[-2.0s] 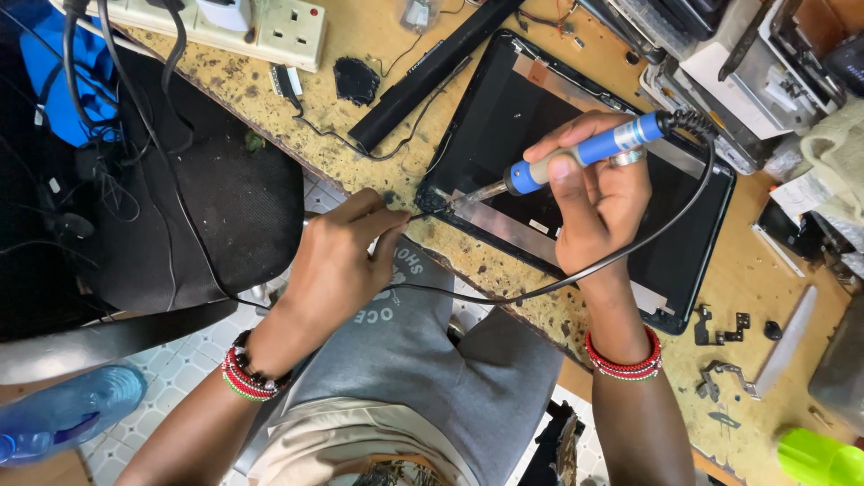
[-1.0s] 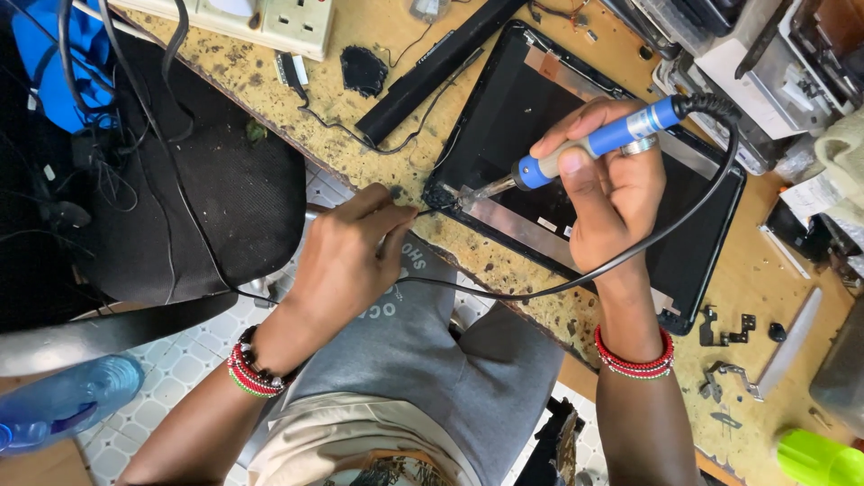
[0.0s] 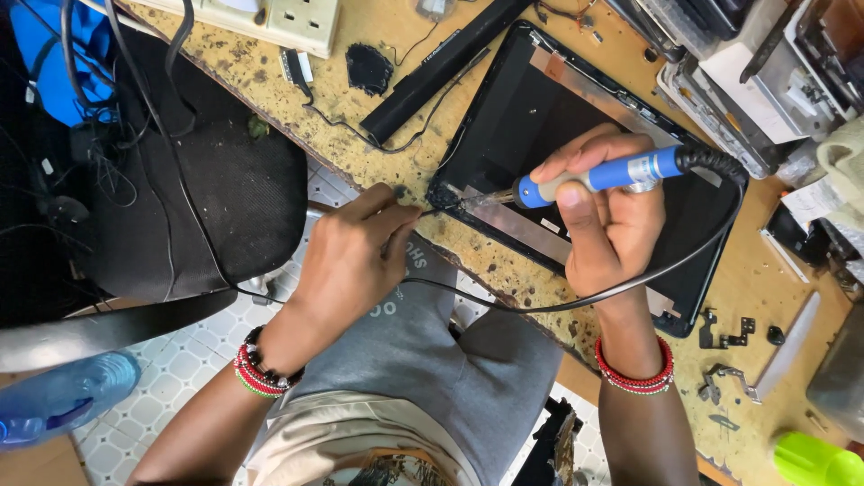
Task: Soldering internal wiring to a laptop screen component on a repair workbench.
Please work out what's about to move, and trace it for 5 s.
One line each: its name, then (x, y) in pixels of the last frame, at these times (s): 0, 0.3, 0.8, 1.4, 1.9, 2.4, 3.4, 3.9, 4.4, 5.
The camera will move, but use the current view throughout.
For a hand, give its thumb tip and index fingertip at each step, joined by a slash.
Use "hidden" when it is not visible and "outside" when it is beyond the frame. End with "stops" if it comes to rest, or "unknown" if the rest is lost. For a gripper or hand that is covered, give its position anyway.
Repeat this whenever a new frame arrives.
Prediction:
blue soldering iron: (570, 185) (571, 186) (575, 195) (573, 198) stops
right hand: (566, 184)/(580, 168) (568, 189)/(583, 172) (572, 199)/(584, 183) (571, 202)/(585, 184) (566, 206)/(583, 186) stops

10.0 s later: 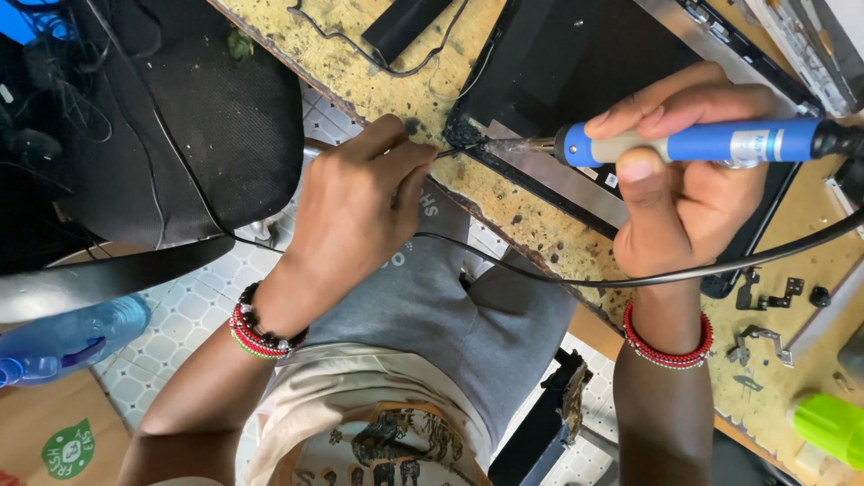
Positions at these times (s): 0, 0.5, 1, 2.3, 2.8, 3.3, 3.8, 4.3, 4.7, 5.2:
blue soldering iron: (643, 144) (649, 142) (648, 140) (645, 143) (646, 143) (645, 143) (663, 142) (804, 130) (808, 129) (799, 127)
thin metal tweezers: (439, 155) (439, 154) (440, 153) (439, 153) (438, 154) (439, 154) (438, 154) (443, 174) (457, 204) (463, 207)
left hand: (421, 156)/(428, 161) (420, 155)/(429, 159) (422, 156)/(430, 157) (422, 154)/(431, 157) (423, 155)/(432, 156) (424, 154)/(431, 156) (421, 154)/(431, 158) (433, 185)/(443, 162) (445, 216)/(456, 199) (453, 214)/(459, 201)
right hand: (634, 150)/(664, 121) (636, 146)/(674, 118) (639, 142)/(674, 116) (631, 146)/(672, 117) (635, 144)/(670, 118) (632, 146)/(670, 118) (650, 141)/(685, 115) (834, 131)/(838, 111) (832, 119)/(853, 105) (824, 119)/(844, 106)

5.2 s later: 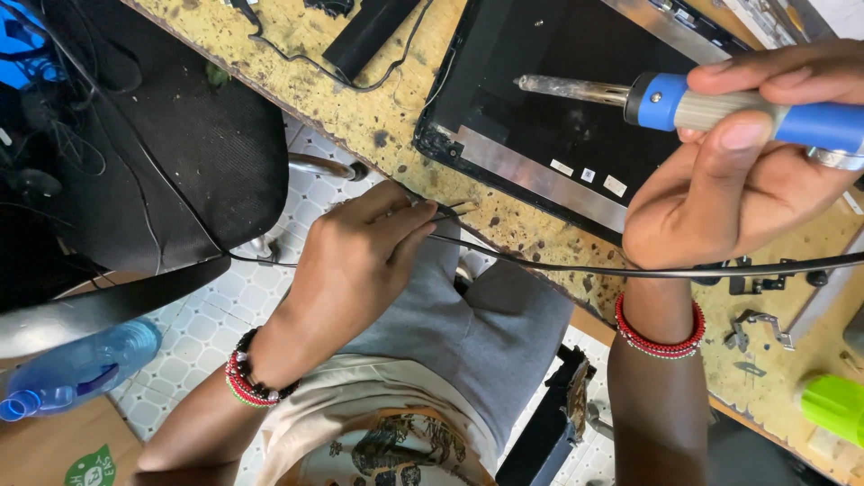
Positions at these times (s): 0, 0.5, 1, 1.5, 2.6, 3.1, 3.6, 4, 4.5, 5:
blue soldering iron: (736, 113) (734, 112) (744, 113) (748, 114) (743, 118) (750, 123) (751, 124) (753, 125) (732, 121) (681, 101)
thin metal tweezers: (437, 213) (442, 211) (441, 212) (442, 208) (437, 203) (438, 212) (442, 214) (446, 216) (417, 196) (365, 145)
left hand: (428, 222)/(433, 208) (432, 221)/(436, 211) (424, 222)/(436, 213) (426, 220)/(438, 205) (421, 210)/(425, 199) (397, 219)/(426, 213) (403, 224)/(430, 215) (413, 228)/(433, 222) (410, 210)/(411, 194) (357, 152)/(360, 142)
right hand: (755, 105)/(777, 90) (753, 102)/(777, 80) (766, 101)/(786, 81) (768, 102)/(797, 85) (757, 105)/(789, 85) (765, 113)/(796, 91) (767, 113)/(797, 91) (768, 114)/(801, 93) (751, 114)/(780, 97) (693, 86)/(721, 77)

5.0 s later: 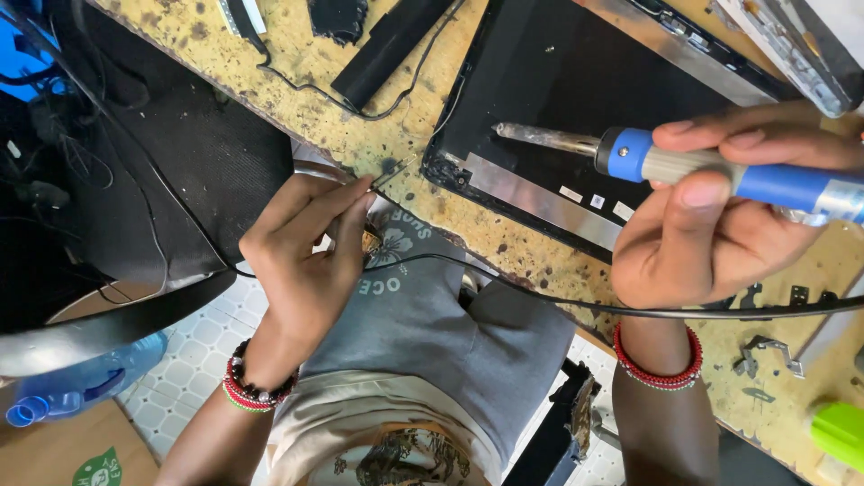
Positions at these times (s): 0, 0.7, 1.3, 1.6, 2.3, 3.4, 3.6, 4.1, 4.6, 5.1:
blue soldering iron: (698, 169) (714, 142) (685, 164) (627, 165) (596, 159) (607, 164) (596, 163) (590, 161) stops
thin metal tweezers: (374, 185) (407, 213) (399, 190) (400, 183) stops
left hand: (366, 192)/(369, 182) (408, 223)/(400, 212) (390, 201)/(391, 191) (393, 197)/(391, 186) stops
right hand: (711, 157)/(740, 148) (741, 150)/(756, 112) (714, 170)/(730, 127) (638, 162)/(664, 140) (602, 155)/(639, 134) (612, 157)/(645, 138) (602, 157)/(632, 133) (598, 158)/(628, 135) (592, 160)/(629, 140) (587, 153)/(619, 139)

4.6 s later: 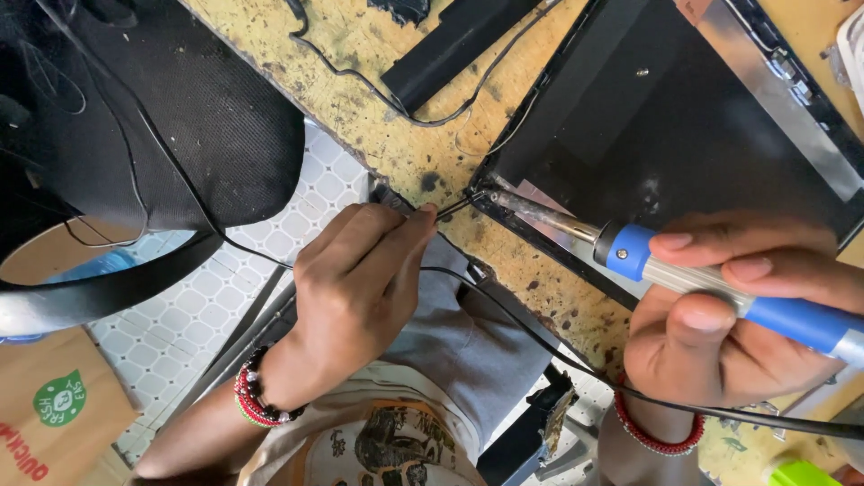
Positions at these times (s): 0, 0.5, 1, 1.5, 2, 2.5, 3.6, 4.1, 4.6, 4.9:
blue soldering iron: (697, 283) (694, 288) (712, 278) (714, 291) (738, 350) (723, 336) (734, 341) (736, 348) (706, 333) (705, 331)
thin metal tweezers: (439, 215) (440, 217) (441, 222) (441, 228) (447, 225) (439, 227) (440, 220) (443, 223) (445, 231) (443, 232)
left hand: (426, 228)/(427, 217) (425, 230)/(429, 222) (417, 233)/(429, 229) (429, 241)/(433, 229) (424, 242)/(437, 224) (428, 239)/(433, 224) (428, 236)/(431, 220) (428, 237)/(437, 224) (432, 241)/(443, 238) (430, 241)/(440, 234)
right hand: (705, 292)/(751, 271) (699, 279)/(742, 271) (698, 269)/(760, 249) (698, 277)/(756, 268) (728, 364)/(744, 329) (700, 338)/(726, 326) (710, 348)/(730, 325) (715, 350)/(736, 331) (691, 331)/(703, 314) (690, 327)/(711, 310)

